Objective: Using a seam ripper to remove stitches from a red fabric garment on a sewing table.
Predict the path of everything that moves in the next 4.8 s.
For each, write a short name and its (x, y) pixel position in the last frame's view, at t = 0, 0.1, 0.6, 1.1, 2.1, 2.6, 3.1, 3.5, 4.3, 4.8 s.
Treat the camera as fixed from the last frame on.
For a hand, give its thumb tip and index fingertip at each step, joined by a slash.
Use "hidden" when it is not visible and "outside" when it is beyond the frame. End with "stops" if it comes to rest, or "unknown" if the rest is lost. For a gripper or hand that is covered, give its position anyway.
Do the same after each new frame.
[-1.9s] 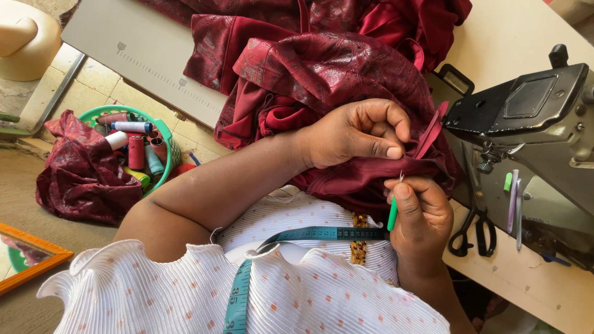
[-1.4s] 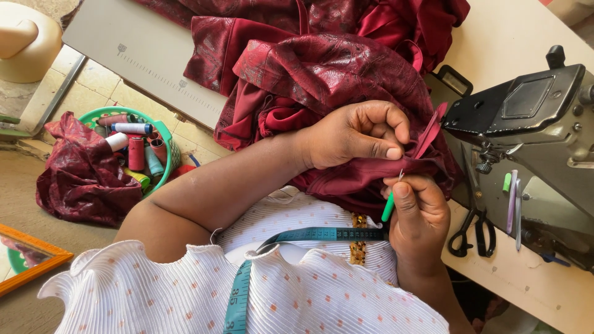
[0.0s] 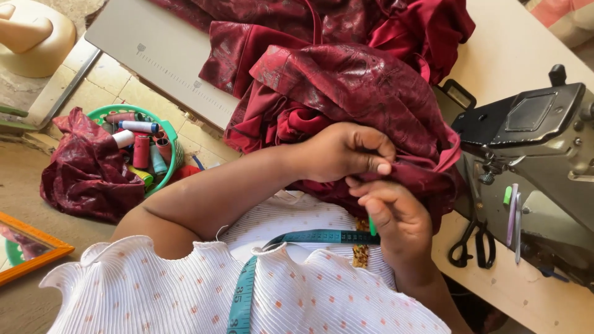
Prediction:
green-handled seam ripper: (372, 217) (380, 209) (381, 210) (383, 210) (376, 203) (376, 201) (378, 201) (391, 204) (388, 211) (388, 210)
left hand: (390, 175)/(394, 169) (389, 164)/(393, 160) (390, 165)/(393, 156) (390, 164)/(395, 154) (388, 165)/(394, 158) (392, 163)/(395, 156) (389, 174)/(394, 170) (385, 173)/(393, 170) stops
right hand: (369, 203)/(361, 202) (380, 191)/(370, 193) (382, 187)/(375, 188) (380, 188)/(372, 191) (380, 189)/(374, 187) (377, 189)/(375, 186) (382, 188)/(378, 189) (401, 187)/(395, 183) (391, 190)/(387, 185) (392, 190)/(387, 185)

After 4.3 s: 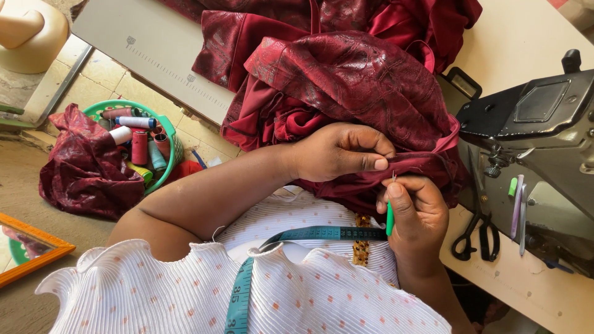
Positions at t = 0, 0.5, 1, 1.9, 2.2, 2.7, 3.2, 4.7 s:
green-handled seam ripper: (390, 208) (390, 208) (391, 206) (385, 199) (384, 194) (410, 198) (437, 203) hidden
dark red patterned garment: (342, 85) (342, 85) (342, 85) (342, 85) (342, 86) (340, 84) (352, 80) (363, 85)
left hand: (386, 164)/(396, 165) (386, 165)/(396, 165) (387, 164)/(397, 165) (388, 165)/(393, 168) (390, 164)/(390, 169) (388, 149)/(391, 151) (424, 194)/(427, 188) (426, 185)/(430, 175)
right hand: (393, 186)/(389, 181) (394, 186)/(389, 181) (393, 186)/(388, 181) (390, 184)/(385, 181) (387, 183)/(382, 180) (406, 195)/(395, 195) (412, 192)/(416, 194) (491, 217)/(486, 212)

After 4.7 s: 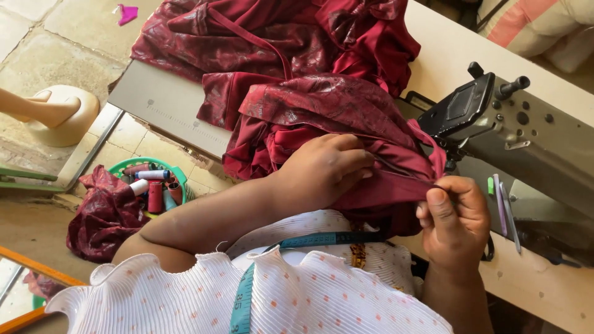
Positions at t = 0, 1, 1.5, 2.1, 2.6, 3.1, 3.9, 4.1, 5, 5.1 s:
green-handled seam ripper: hidden hidden (367, 218) (369, 217) (365, 216) (364, 214) (363, 208) stops
left hand: (372, 172)/(375, 164) (355, 175)/(361, 176) stops
right hand: (436, 193)/(435, 192) (371, 208)/(366, 196) (360, 199)/(361, 197) (361, 197)/(362, 195) (359, 198)/(361, 198) (359, 198)/(360, 196) (359, 198)/(362, 194) (359, 198)/(362, 195) (363, 197)/(365, 196) (364, 198)/(366, 196)

